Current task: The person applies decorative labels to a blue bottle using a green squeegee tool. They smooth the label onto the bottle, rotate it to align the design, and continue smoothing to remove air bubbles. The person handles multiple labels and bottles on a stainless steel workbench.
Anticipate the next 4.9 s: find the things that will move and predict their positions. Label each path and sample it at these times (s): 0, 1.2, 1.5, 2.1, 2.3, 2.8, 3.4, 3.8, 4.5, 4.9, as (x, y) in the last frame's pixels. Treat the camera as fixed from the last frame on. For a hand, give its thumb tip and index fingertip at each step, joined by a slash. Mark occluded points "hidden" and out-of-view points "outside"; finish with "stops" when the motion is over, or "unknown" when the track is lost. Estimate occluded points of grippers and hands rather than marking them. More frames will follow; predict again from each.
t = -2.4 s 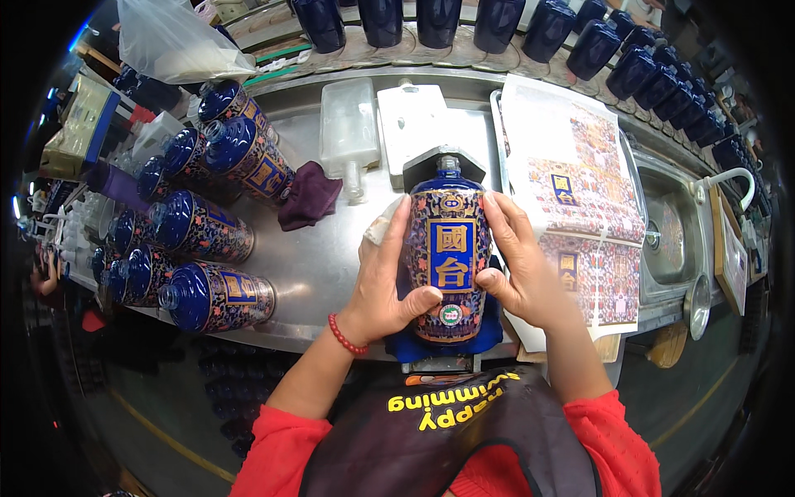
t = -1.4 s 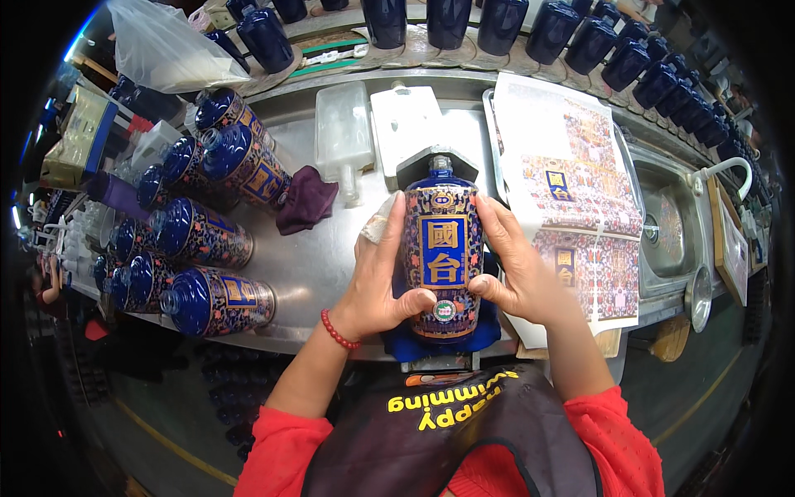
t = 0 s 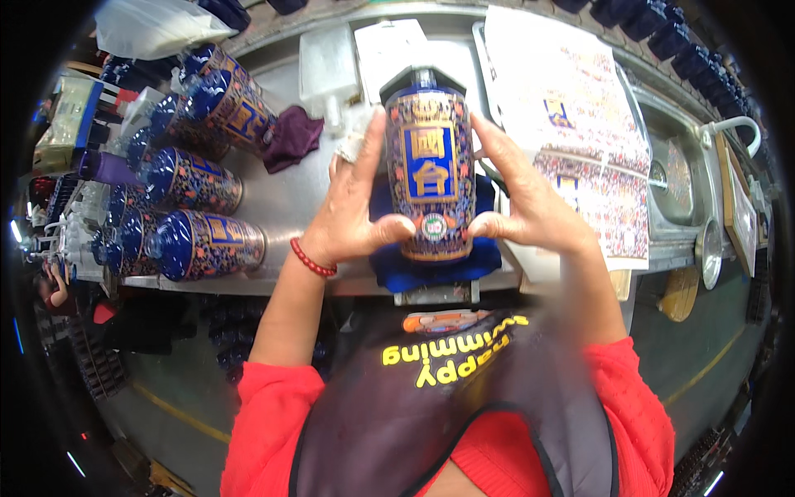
blue bottle with floral label: (429, 170) (431, 169) (431, 170) (429, 169) (430, 168) (431, 170) (433, 171) (433, 172) (447, 169) (452, 169)
left hand: (419, 241)/(377, 114) (422, 233)/(385, 115) (423, 234)/(386, 117) (420, 239)/(390, 112) (422, 242)/(393, 113) (423, 247)/(393, 113) (421, 241)/(384, 120) (424, 239)/(385, 120) (444, 265)/(398, 186) (456, 266)/(426, 190)
right hand: (464, 248)/(469, 118) (461, 231)/(466, 111) (462, 234)/(465, 111) (466, 243)/(467, 104) (462, 249)/(462, 111) (465, 251)/(463, 113) (465, 246)/(466, 114) (467, 249)/(470, 113) (479, 278)/(498, 148) (478, 254)/(498, 164)

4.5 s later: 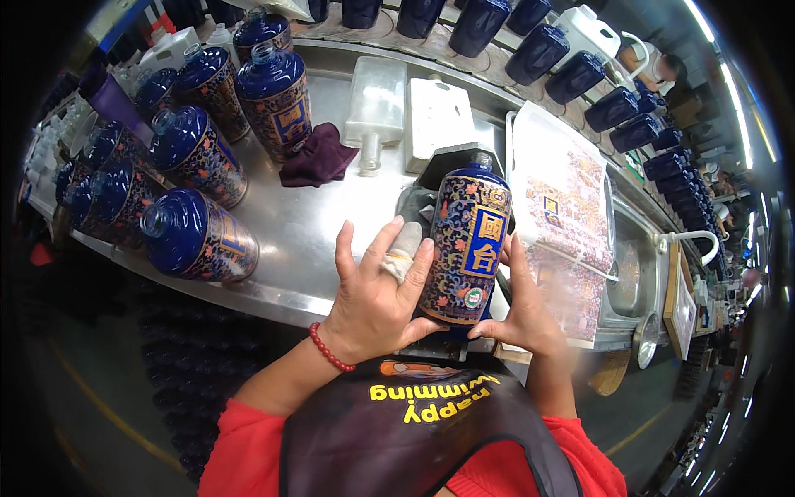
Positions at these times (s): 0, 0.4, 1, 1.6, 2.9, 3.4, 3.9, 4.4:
left hand: (443, 324)/(426, 245) (452, 327)/(457, 258) (428, 330)/(433, 287) (430, 323)/(425, 263) (453, 240)/(433, 173) (460, 251)/(437, 175) (437, 329)/(420, 233) (437, 271)/(420, 180)
right hand: (465, 339)/(512, 234) (463, 317)/(505, 247) (461, 312)/(503, 248) (462, 309)/(499, 267) (482, 257)/(495, 197) (481, 261)/(496, 198) (486, 268)/(501, 205) (479, 268)/(502, 202)

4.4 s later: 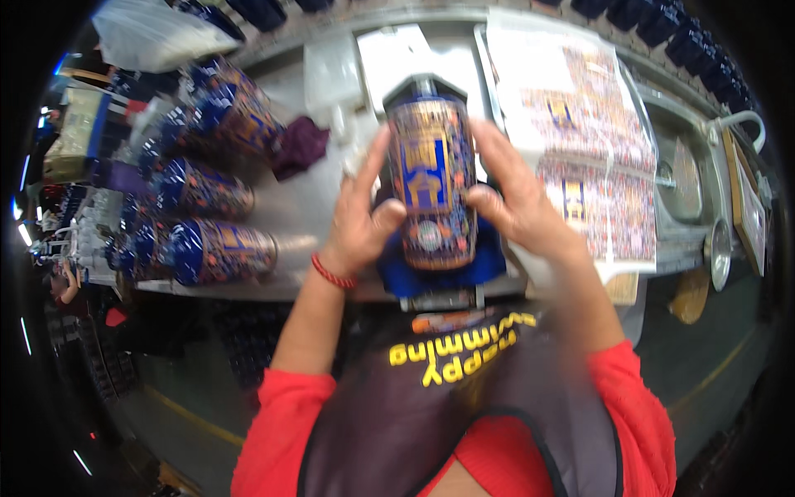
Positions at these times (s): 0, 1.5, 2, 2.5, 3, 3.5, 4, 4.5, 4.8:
green squeegee: hidden (403, 164) (512, 176) (509, 195) (463, 217) (461, 184) (467, 280) (455, 257) (445, 171)
left hand: (403, 218)/(378, 132) (444, 283)/(384, 170) (449, 270)/(389, 175) (441, 250)/(476, 224) (439, 256)/(421, 192) (432, 259)/(408, 198) (438, 258)/(385, 187) (447, 259)/(384, 182) (448, 264)/(389, 185)
right hand: (464, 202)/(470, 122) (431, 169)/(429, 161) (514, 159)/(508, 153) (516, 176)/(510, 168) (459, 218)/(470, 194) (470, 188)/(474, 170) (482, 266)/(462, 258) (487, 260)/(473, 246) (472, 179)/(460, 165)

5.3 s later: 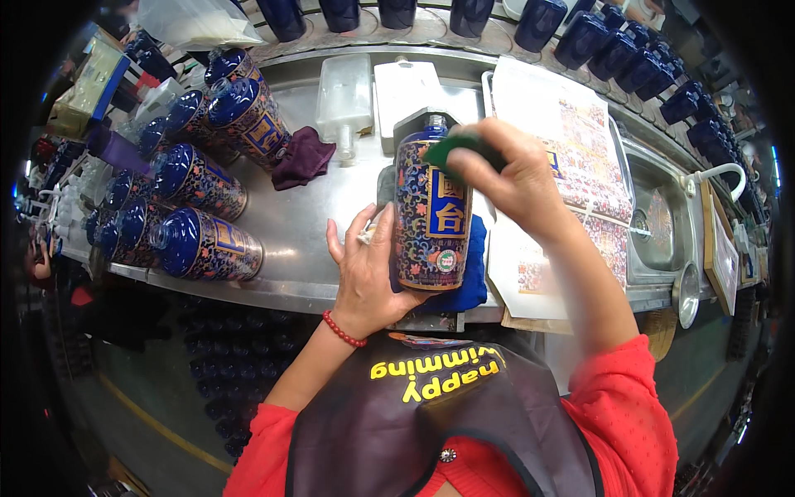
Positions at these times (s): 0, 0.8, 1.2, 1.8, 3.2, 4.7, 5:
green squeegee: (460, 152) (474, 277) (460, 300) (445, 316) (483, 267) (486, 277) (485, 277)
left hand: (441, 290)/(390, 207) (437, 291)/(390, 205) (430, 291)/(389, 206) (432, 290)/(386, 203) (451, 312)/(409, 228) (454, 225)/(399, 145) (475, 236)/(427, 143)
right hand: (442, 205)/(437, 182) (473, 289)/(463, 275) (479, 302)/(469, 287) (469, 310)/(458, 301) (477, 263)/(484, 252) (477, 273)/(486, 263) (477, 274)/(486, 261)

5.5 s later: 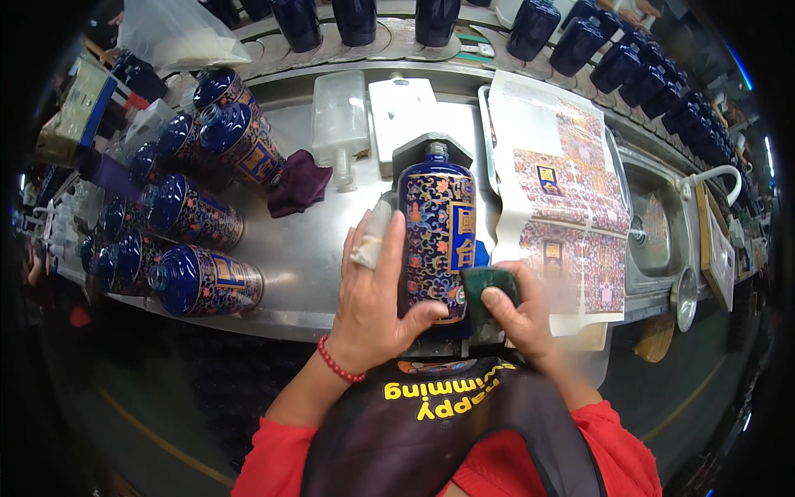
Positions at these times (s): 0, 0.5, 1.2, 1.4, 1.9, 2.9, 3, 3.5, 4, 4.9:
green squeegee: (488, 298) (496, 203) (456, 189) (482, 197) (492, 216) (482, 250) stops
left hand: (455, 310)/(407, 213) (447, 322)/(418, 239) (447, 321)/(410, 236) (444, 322)/(403, 239) (447, 323)/(401, 240) (456, 338)/(458, 284) (463, 338)/(436, 253) (478, 326)/(451, 234) (446, 350)/(424, 276) (458, 342)/(456, 293)
right hand: (486, 284)/(491, 267) (486, 191)/(487, 164) (467, 177)/(470, 153) (481, 178)/(482, 161) (487, 198)/(490, 174) (482, 238)/(483, 217) stops

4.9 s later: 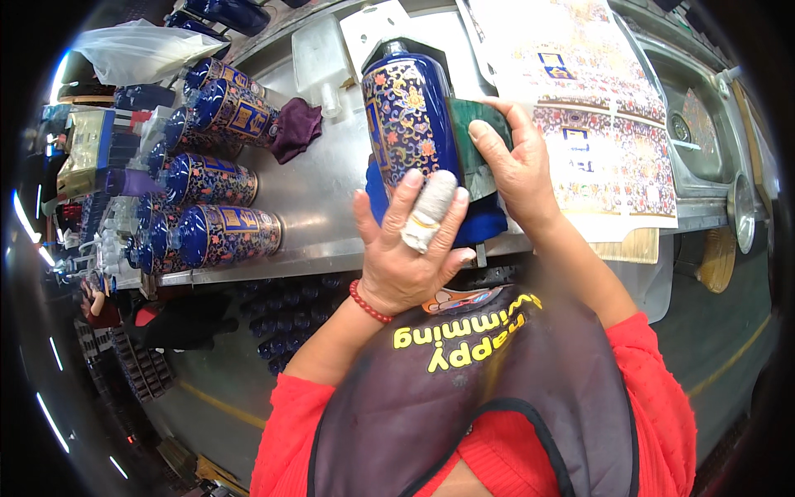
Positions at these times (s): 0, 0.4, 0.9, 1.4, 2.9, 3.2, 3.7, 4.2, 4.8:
green squeegee: (479, 143) (483, 143) (441, 246) (439, 247) (437, 249) (459, 273) (488, 196) (489, 207) (495, 187)
left hand: (473, 251)/(459, 195) (439, 235)/(391, 178) (433, 217)/(380, 159) (427, 212)/(377, 147) (436, 212)/(368, 140) (430, 228)/(378, 143) (435, 208)/(375, 132) (470, 263)/(434, 176) (493, 202)/(427, 95)
right hand: (473, 130)/(473, 107) (477, 134)/(477, 109) (446, 216)/(429, 207) (474, 242)/(445, 243) (470, 248)/(449, 243) (475, 262)/(452, 250) (487, 211)/(478, 188) (482, 215)/(478, 195) (485, 183)/(486, 168)

